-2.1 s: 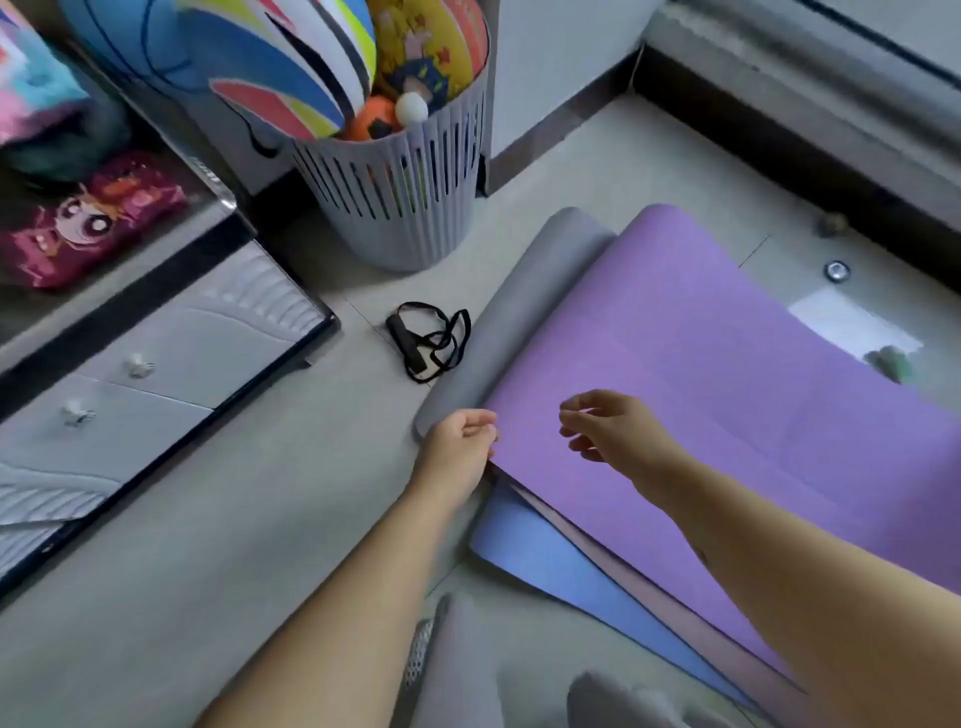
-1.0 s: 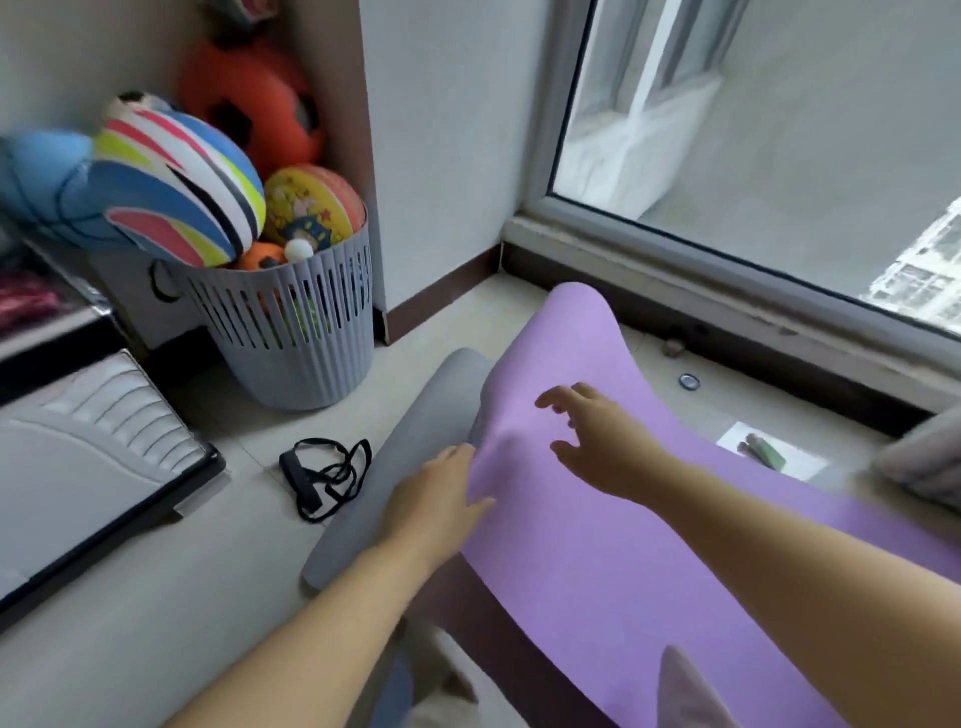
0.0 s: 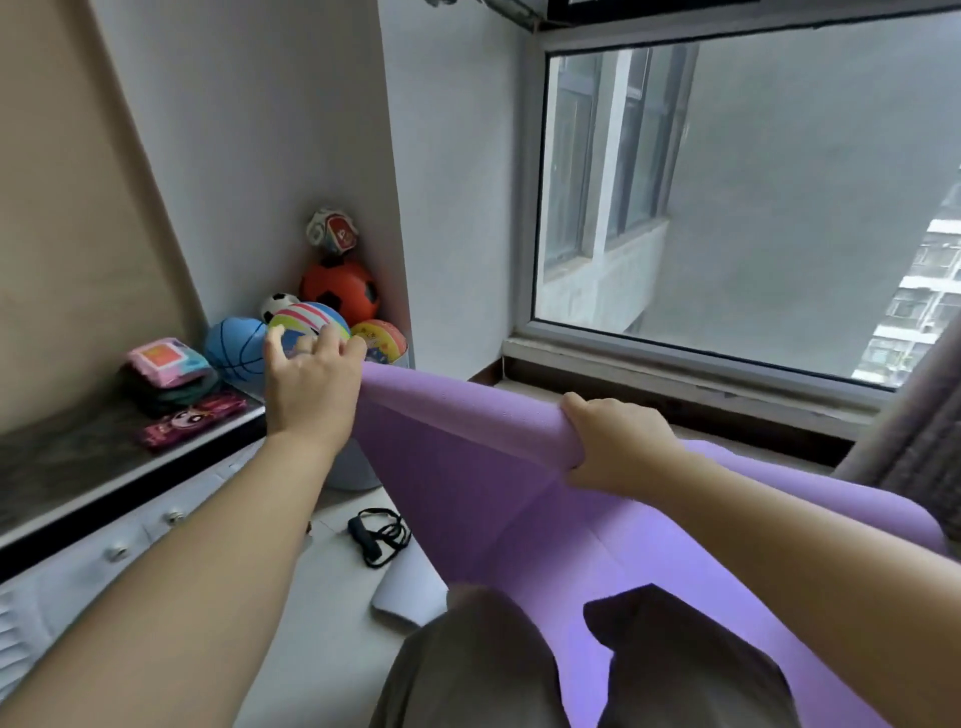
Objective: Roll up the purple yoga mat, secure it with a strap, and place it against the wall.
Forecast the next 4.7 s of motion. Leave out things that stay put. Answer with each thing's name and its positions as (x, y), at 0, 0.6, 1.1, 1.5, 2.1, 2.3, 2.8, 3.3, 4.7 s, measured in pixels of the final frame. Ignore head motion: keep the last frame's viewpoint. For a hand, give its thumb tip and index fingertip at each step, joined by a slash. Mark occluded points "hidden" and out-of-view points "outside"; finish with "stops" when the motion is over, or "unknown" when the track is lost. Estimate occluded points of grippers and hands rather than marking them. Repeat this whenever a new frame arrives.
purple yoga mat: (601, 518) (624, 545) (653, 594) (637, 613) (617, 622) (610, 618) (613, 607) (617, 598) (631, 611)
left hand: (320, 376)/(338, 357) (490, 577)/(518, 518) (538, 627)/(561, 593) (587, 653)/(572, 641) (568, 692)/(566, 685) (558, 670)/(553, 679) (561, 716)/(543, 678) (549, 638)/(535, 638) (574, 636)/(560, 620)
right hand: (559, 462)/(572, 419) (631, 571)/(634, 510) (665, 681)/(685, 615) (653, 703)/(659, 657) (649, 719)/(681, 705) (625, 682)/(663, 664) (639, 706)/(666, 675) (646, 649)/(643, 628) (642, 687)/(650, 648)

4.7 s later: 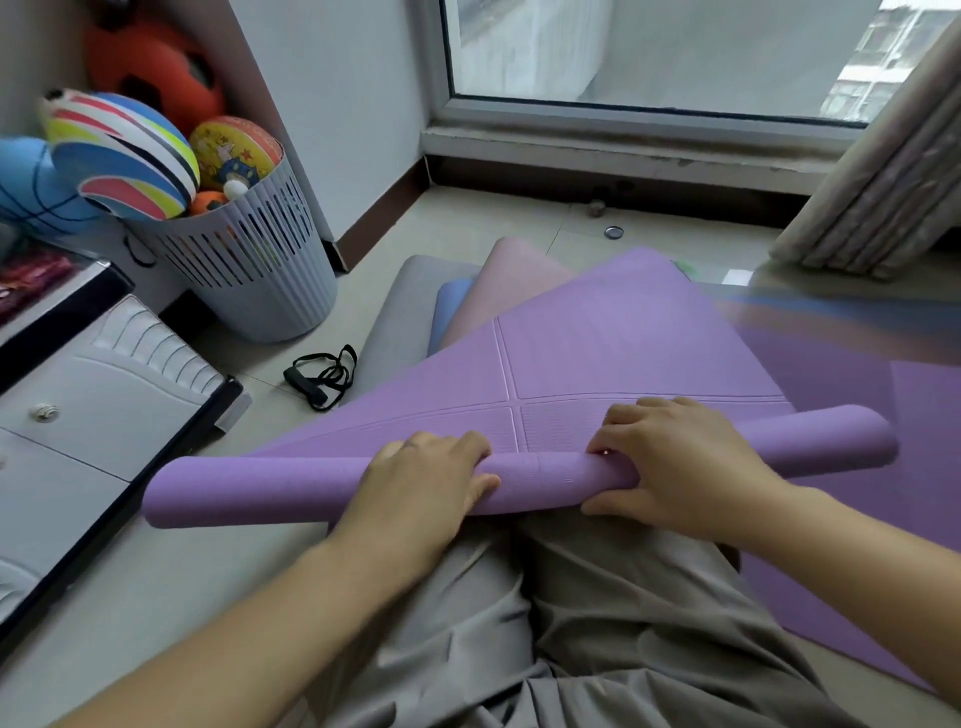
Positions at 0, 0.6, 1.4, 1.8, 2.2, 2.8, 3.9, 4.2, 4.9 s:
purple yoga mat: (563, 420) (547, 402) (572, 463) (560, 449) (550, 437) (545, 437) (575, 480) (576, 483) (555, 457)
left hand: (497, 460)/(484, 444) (498, 451)/(470, 451) (500, 538)/(541, 462) (510, 548)/(537, 462) (507, 551)/(521, 489) (501, 489)/(522, 417) (527, 557)/(559, 475) (529, 542)/(559, 449) (527, 501)/(542, 419)
right hand: (573, 494)/(584, 452) (545, 496)/(567, 427) (579, 589)/(589, 502) (556, 556)/(546, 476) (572, 544)/(561, 482) (555, 488)/(554, 437) (601, 588)/(597, 519) (592, 563)/(580, 494) (578, 514)/(580, 452)

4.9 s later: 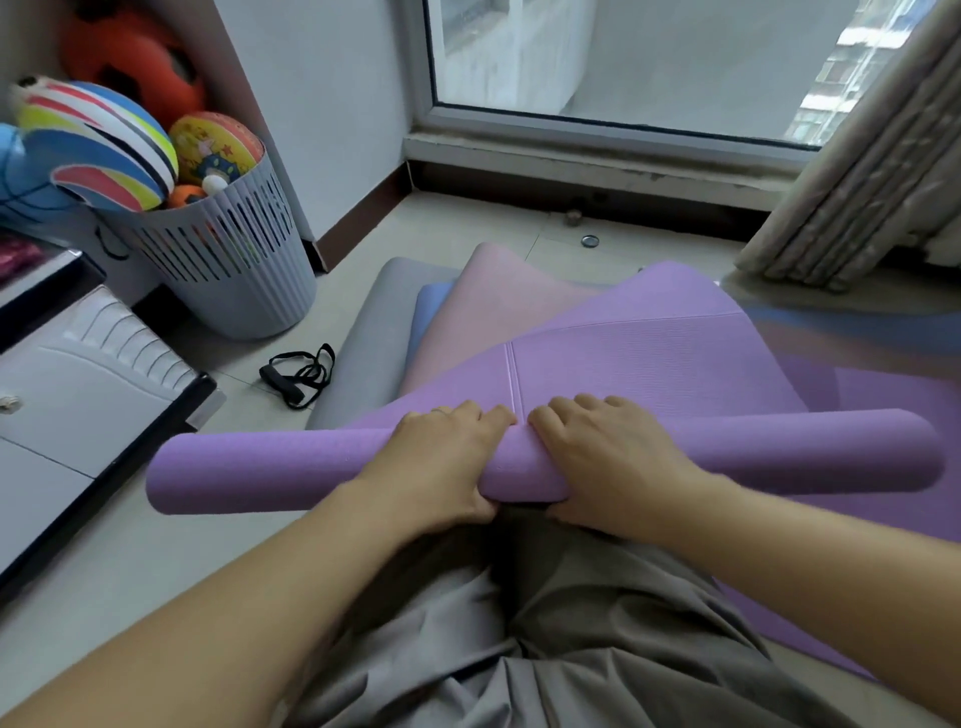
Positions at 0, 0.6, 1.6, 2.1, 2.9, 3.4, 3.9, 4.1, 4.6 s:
purple yoga mat: (526, 443) (526, 422) (549, 475) (546, 462) (523, 345) (523, 451) (527, 447) (531, 429) (493, 247)
left hand: (498, 484)/(514, 407) (490, 468)/(506, 384) (518, 530)/(526, 441) (520, 513)/(534, 419) (472, 392)/(490, 293) (487, 520)/(512, 449) (495, 493)/(525, 411) (500, 470)/(524, 376) (414, 287)/(462, 169)
right hand: (546, 496)/(549, 437) (539, 465)/(541, 415) (561, 545)/(557, 468) (555, 508)/(547, 440) (559, 371)/(539, 311) (541, 518)/(533, 430) (554, 506)/(546, 431) (547, 479)/(552, 412) (494, 273)/(497, 186)

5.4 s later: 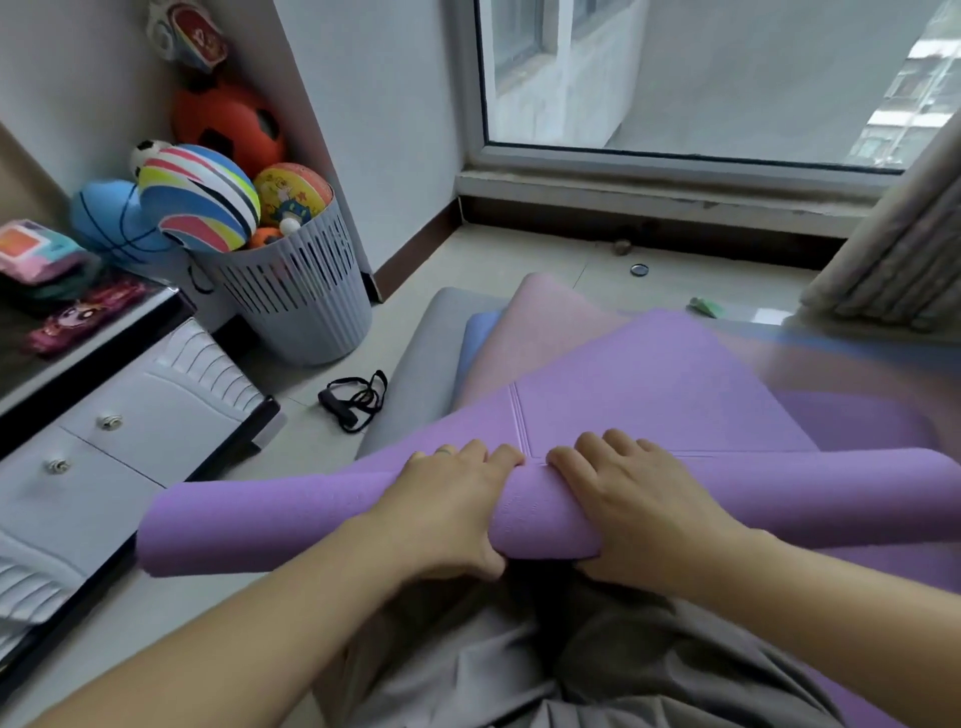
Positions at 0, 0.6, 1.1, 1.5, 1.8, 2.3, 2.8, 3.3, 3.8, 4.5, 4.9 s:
purple yoga mat: (538, 488) (546, 453) (570, 504) (565, 478) (573, 475) (567, 495) (557, 471) (588, 518) (589, 488) (585, 384) (583, 526)
left hand: (501, 539)/(523, 443) (516, 497)/(531, 388) (537, 565)/(569, 450) (518, 554)/(534, 441) (552, 525)/(565, 405) (560, 551)/(568, 441) (540, 516)/(546, 405) (562, 583)/(590, 476) (558, 538)/(587, 428) (581, 416)/(592, 287) (565, 589)/(582, 478)
right hand: (577, 552)/(552, 464) (570, 502)/(561, 422) (586, 585)/(569, 504) (581, 534)/(578, 458) (607, 542)/(592, 461) (585, 571)/(579, 477) (583, 517)/(583, 452) (612, 600)/(599, 497) (608, 563)/(597, 465) (615, 440)/(610, 349) (602, 609)/(597, 496)

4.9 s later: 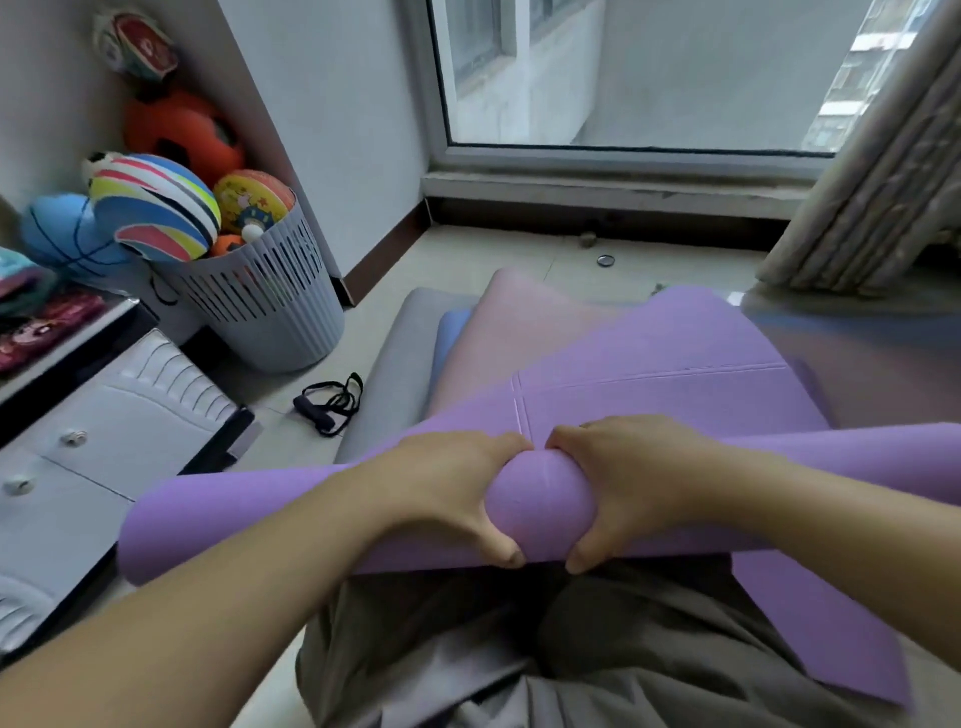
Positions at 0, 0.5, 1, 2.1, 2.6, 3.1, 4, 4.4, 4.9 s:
purple yoga mat: (541, 492) (538, 462) (534, 418) (526, 463) (521, 441) (537, 489) (528, 432) (531, 492) (535, 477)
left hand: (525, 552)/(539, 449) (513, 512)/(527, 395) (510, 458)/(522, 349) (511, 516)/(517, 400) (507, 486)/(513, 374) (518, 552)/(533, 436) (506, 479)/(520, 364) (512, 556)/(541, 441) (509, 529)/(538, 407)
right hand: (559, 566)/(554, 464) (559, 527)/(539, 423) (561, 463)/(548, 386) (549, 530)/(526, 418) (539, 501)/(530, 413) (548, 558)/(534, 457) (539, 480)/(529, 395) (547, 560)/(533, 477) (554, 545)/(538, 430)

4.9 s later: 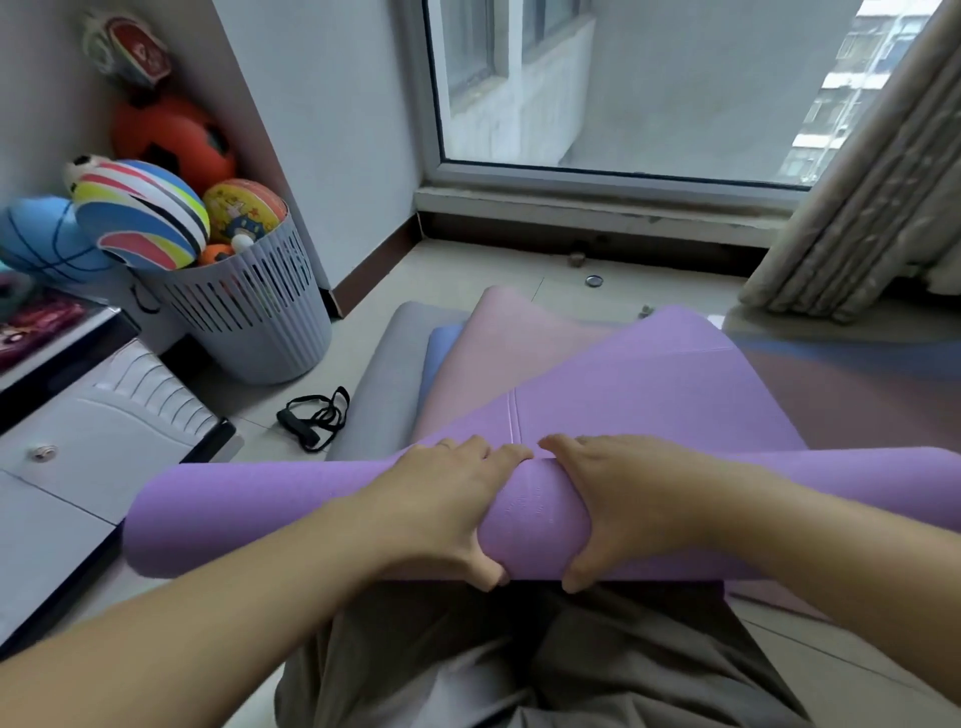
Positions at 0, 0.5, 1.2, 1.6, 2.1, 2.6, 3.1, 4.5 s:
purple yoga mat: (536, 507) (530, 433) (535, 507) (527, 486) (541, 459) (537, 514) (527, 485) (514, 493)
left hand: (509, 561)/(539, 435) (500, 470)/(524, 352) (509, 554)/(532, 437) (505, 534)/(523, 417) (512, 510)/(530, 378) (509, 569)/(534, 452) (502, 548)/(524, 410) (495, 547)/(499, 422)
right hand: (556, 580)/(538, 458) (538, 485)/(536, 395) (556, 585)/(534, 464) (545, 550)/(524, 435) (567, 524)/(536, 408) (554, 598)/(533, 472) (542, 554)/(538, 443) (539, 561)/(510, 450)

